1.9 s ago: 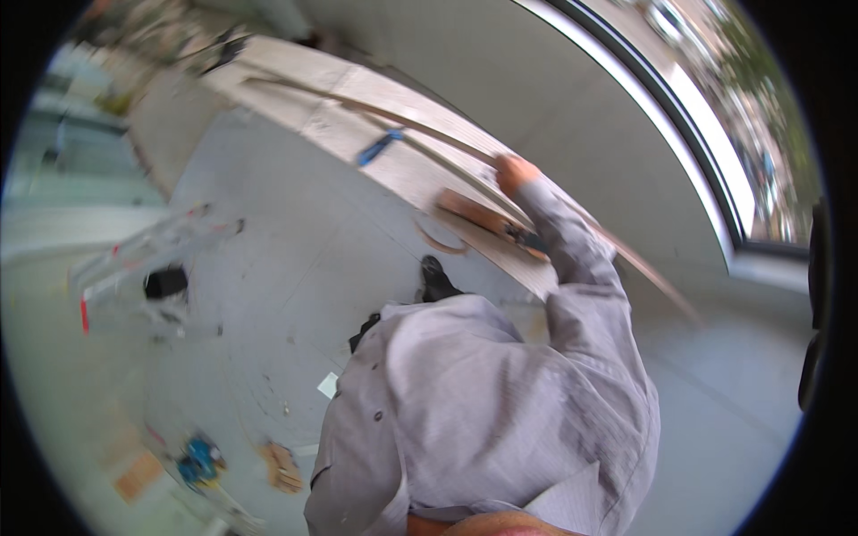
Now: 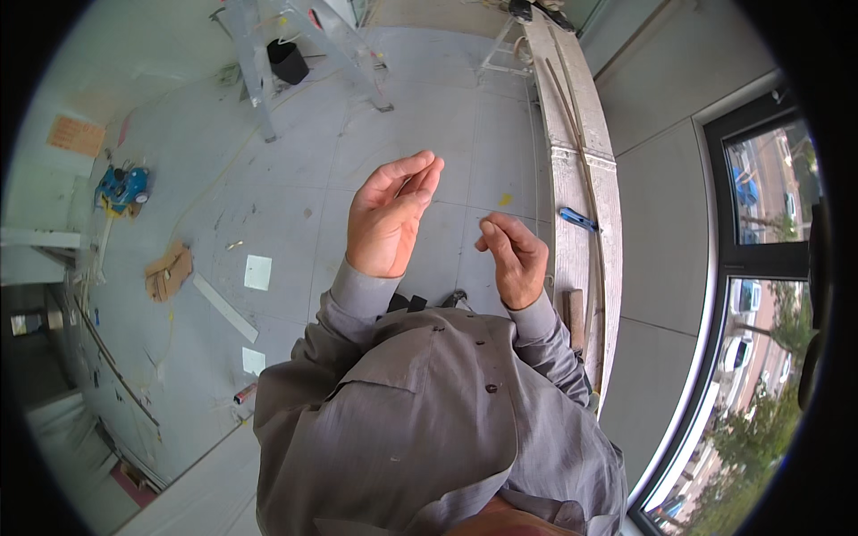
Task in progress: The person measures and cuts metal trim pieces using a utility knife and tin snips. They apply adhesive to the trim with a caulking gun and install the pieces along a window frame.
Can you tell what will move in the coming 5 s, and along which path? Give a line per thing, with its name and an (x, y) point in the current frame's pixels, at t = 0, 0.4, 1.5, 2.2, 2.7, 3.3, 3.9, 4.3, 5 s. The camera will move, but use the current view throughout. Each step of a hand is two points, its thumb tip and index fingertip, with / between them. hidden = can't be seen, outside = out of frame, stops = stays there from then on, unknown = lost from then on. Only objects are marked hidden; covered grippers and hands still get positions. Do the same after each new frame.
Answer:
left hand: (421, 199)/(421, 164) (370, 204)/(371, 170) (267, 278)/(270, 267) (358, 344)/(354, 343) (361, 338)/(359, 338) (358, 298)/(356, 302) (351, 300)/(351, 305) (348, 304)/(350, 311) (354, 350)/(357, 358)
right hand: (489, 231)/(485, 225) (391, 196)/(387, 175) (295, 240)/(291, 224) (417, 128)/(420, 122) unknown

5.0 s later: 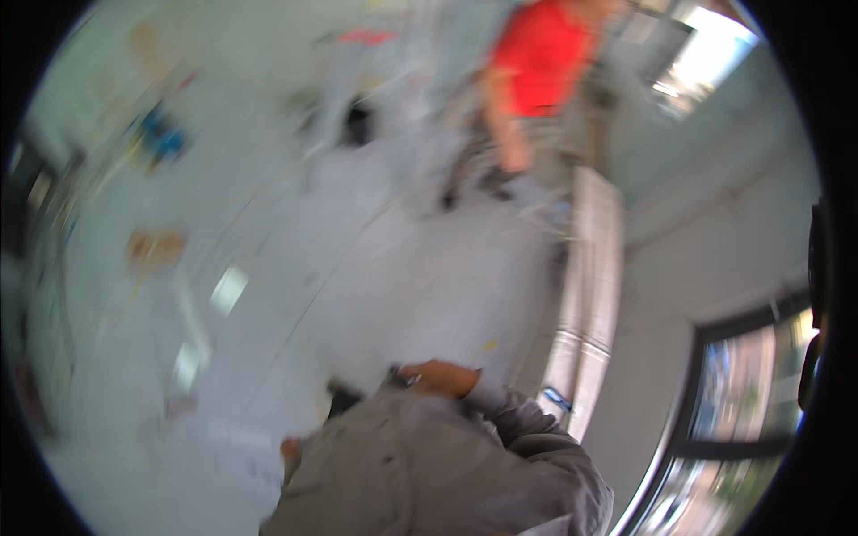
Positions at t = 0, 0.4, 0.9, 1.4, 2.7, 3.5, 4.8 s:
green caulking gun with orange handle: hidden hidden hidden (136, 455) (136, 455) (136, 455) (87, 410)
left hand: (301, 431)/(300, 439) (310, 469)/(316, 471) (326, 475)/(330, 476) (279, 428)/(284, 428) (157, 364)/(159, 360) (95, 348)/(101, 345) (67, 371)/(76, 372)
right hand: (412, 392)/(401, 376) (376, 386)/(362, 372) (287, 360)/(273, 351) (180, 285)/(178, 279) (63, 273)/(64, 277) (62, 410)/(66, 419) (82, 412)/(90, 417)

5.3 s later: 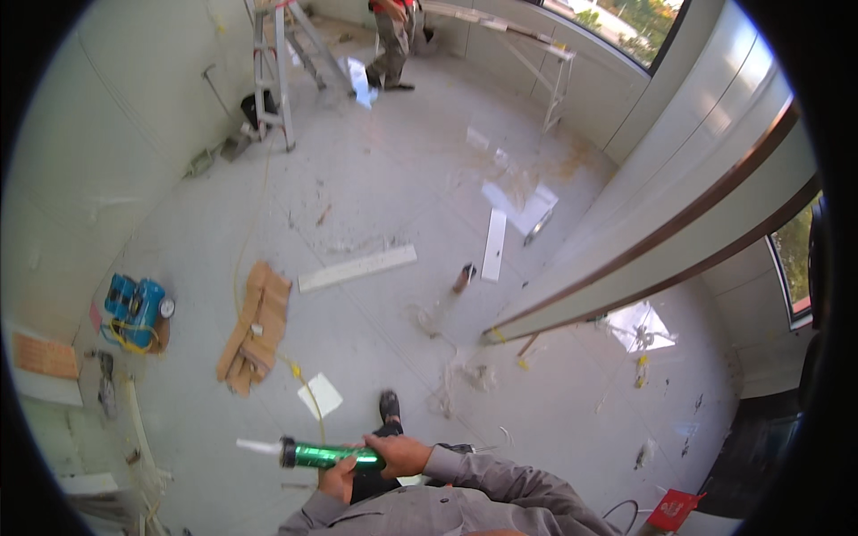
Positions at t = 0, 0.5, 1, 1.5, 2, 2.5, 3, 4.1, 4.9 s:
long bronze metal trim strip: hidden (482, 18) (482, 18) (482, 18) (482, 18) (482, 18) (482, 18) (481, 123) (449, 93)
green caulking gun with orange handle: (349, 457) (275, 351) (330, 94) outside outside (419, 7) (434, 45) (481, 49) (439, 14)
left hand: (352, 461)/(351, 447) (234, 362)/(238, 355) (261, 105)/(274, 101) outside outside/(396, 1) (385, 8)/(395, 12) (404, 42)/(416, 46) (428, 72)/(425, 85) (408, 50)/(407, 51)
right hand: (385, 471)/(366, 435) (373, 342)/(387, 357) (420, 132)/(419, 135) (452, 8)/(457, 13) (446, 15)/(457, 21) (463, 40)/(464, 38) (476, 72)/(473, 66) (498, 75)/(504, 71) (460, 32)/(463, 27)

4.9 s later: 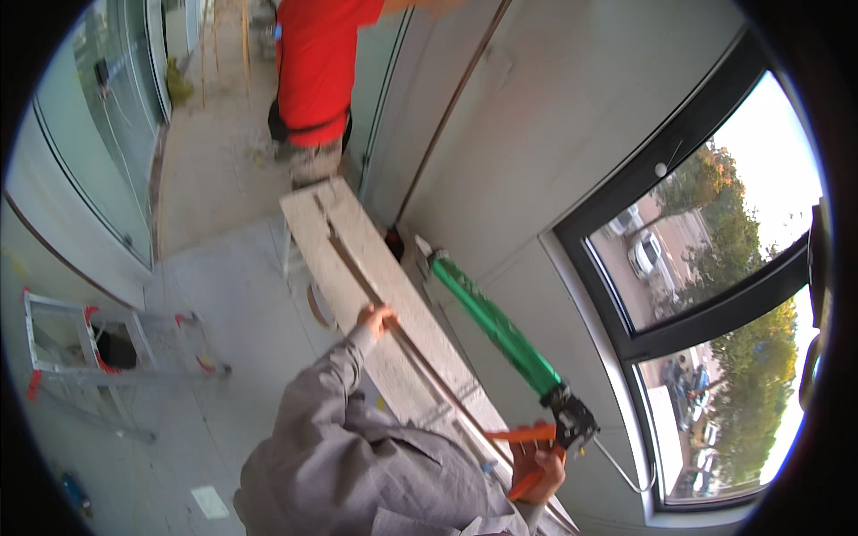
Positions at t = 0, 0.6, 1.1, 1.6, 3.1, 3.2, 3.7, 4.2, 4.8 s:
long bronze metal trim strip: (440, 386) (434, 393) (434, 393) (429, 380) (415, 360) (412, 357) (406, 345) (403, 339) (409, 333)
green caulking gun with orange handle: (507, 338) (417, 295) (404, 290) (398, 287) (394, 288) (397, 292) (408, 302) (410, 306) (423, 323)
left hand: (389, 307)/(387, 305) (377, 315)/(377, 312) (378, 316)/(379, 315) (377, 315)/(378, 314) (369, 309)/(371, 307) (367, 311)/(368, 306) (366, 314)/(366, 305) (353, 312)/(355, 300) (354, 290)/(359, 293)
right hand: (542, 457)/(555, 421) (489, 386)/(485, 350) (474, 368)/(472, 333) (466, 366)/(465, 328) (461, 357)/(464, 327) (465, 361)/(471, 328) (474, 367)/(477, 340) (474, 375)/(483, 342) (480, 396)/(492, 366)

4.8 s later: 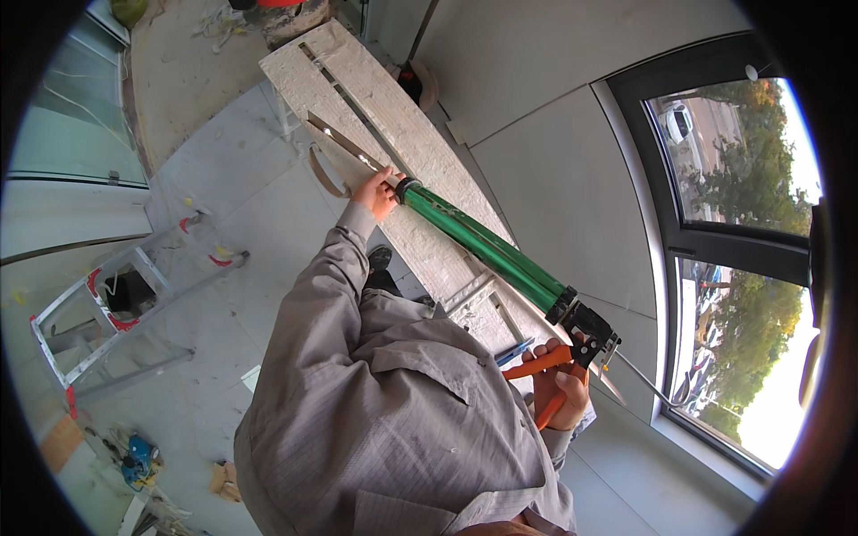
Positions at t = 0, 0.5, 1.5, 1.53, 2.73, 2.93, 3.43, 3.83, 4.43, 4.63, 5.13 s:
long bronze metal trim strip: (472, 255) (394, 187) (362, 188) (362, 188) (388, 208) (389, 204) (407, 203) (416, 196) (416, 204) (417, 205) (414, 196)
green caulking gun with orange handle: (496, 255) (503, 276) (495, 272) (495, 271) (500, 276) (498, 276) (513, 287) stops
left hand: (383, 169)/(391, 171) (382, 159)/(387, 168) (314, 142)/(316, 149) (314, 142)/(316, 149) (382, 205)/(392, 200) (389, 206)/(397, 202) (389, 186)/(394, 185) (384, 162)/(387, 162) (380, 163)/(382, 162) (398, 186)/(406, 182) (380, 157)/(384, 158)
right hand: (562, 380)/(577, 330) (558, 397)/(572, 355) (566, 393)/(577, 344) (565, 392)/(577, 344) (569, 399)/(580, 348) (568, 401)/(580, 349) (570, 412)/(587, 367) (564, 416)/(579, 375) (566, 414)/(579, 376) (564, 418)/(571, 381) (566, 415)/(582, 374)

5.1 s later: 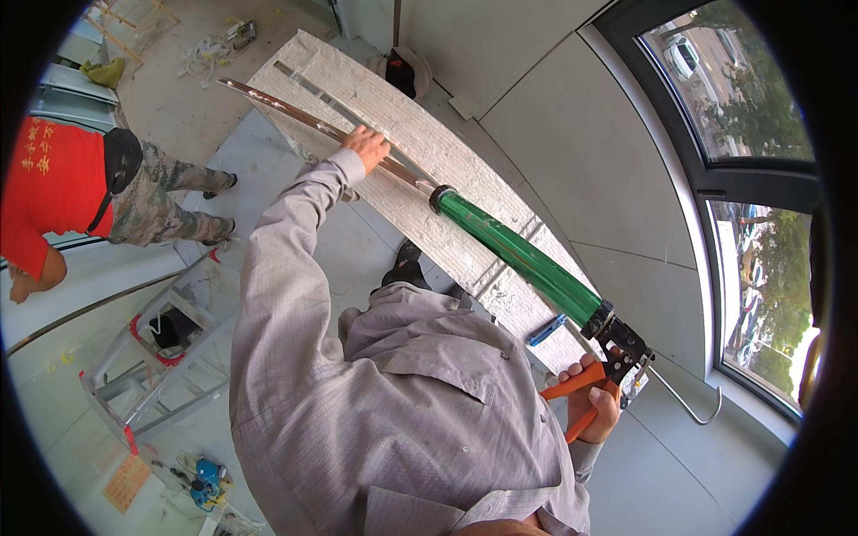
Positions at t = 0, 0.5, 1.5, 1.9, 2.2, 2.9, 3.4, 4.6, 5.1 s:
long bronze metal trim strip: (418, 182) (411, 186) (418, 197) (418, 194) (416, 196) (423, 201) (418, 197) (405, 193) (401, 181)
green caulking gun with orange handle: (531, 263) (523, 256) (529, 264) (530, 267) (531, 268) (537, 282) (538, 280) (524, 271) (524, 264)
left hand: (376, 152)/(380, 151) (370, 159)/(373, 157) (344, 143)/(346, 140) (386, 176)/(394, 175) (383, 172)/(388, 173) (361, 160)/(367, 156) (378, 166)/(384, 166) (372, 171)/(385, 168) (349, 137)/(354, 136)
right hand: (596, 393)/(613, 345) (596, 376)/(602, 336) (603, 391)/(597, 357) (606, 388)/(601, 355) (605, 391)/(615, 348) (606, 403)/(615, 363) (607, 406)/(608, 370) (603, 399)/(608, 357) (599, 396)/(601, 354)

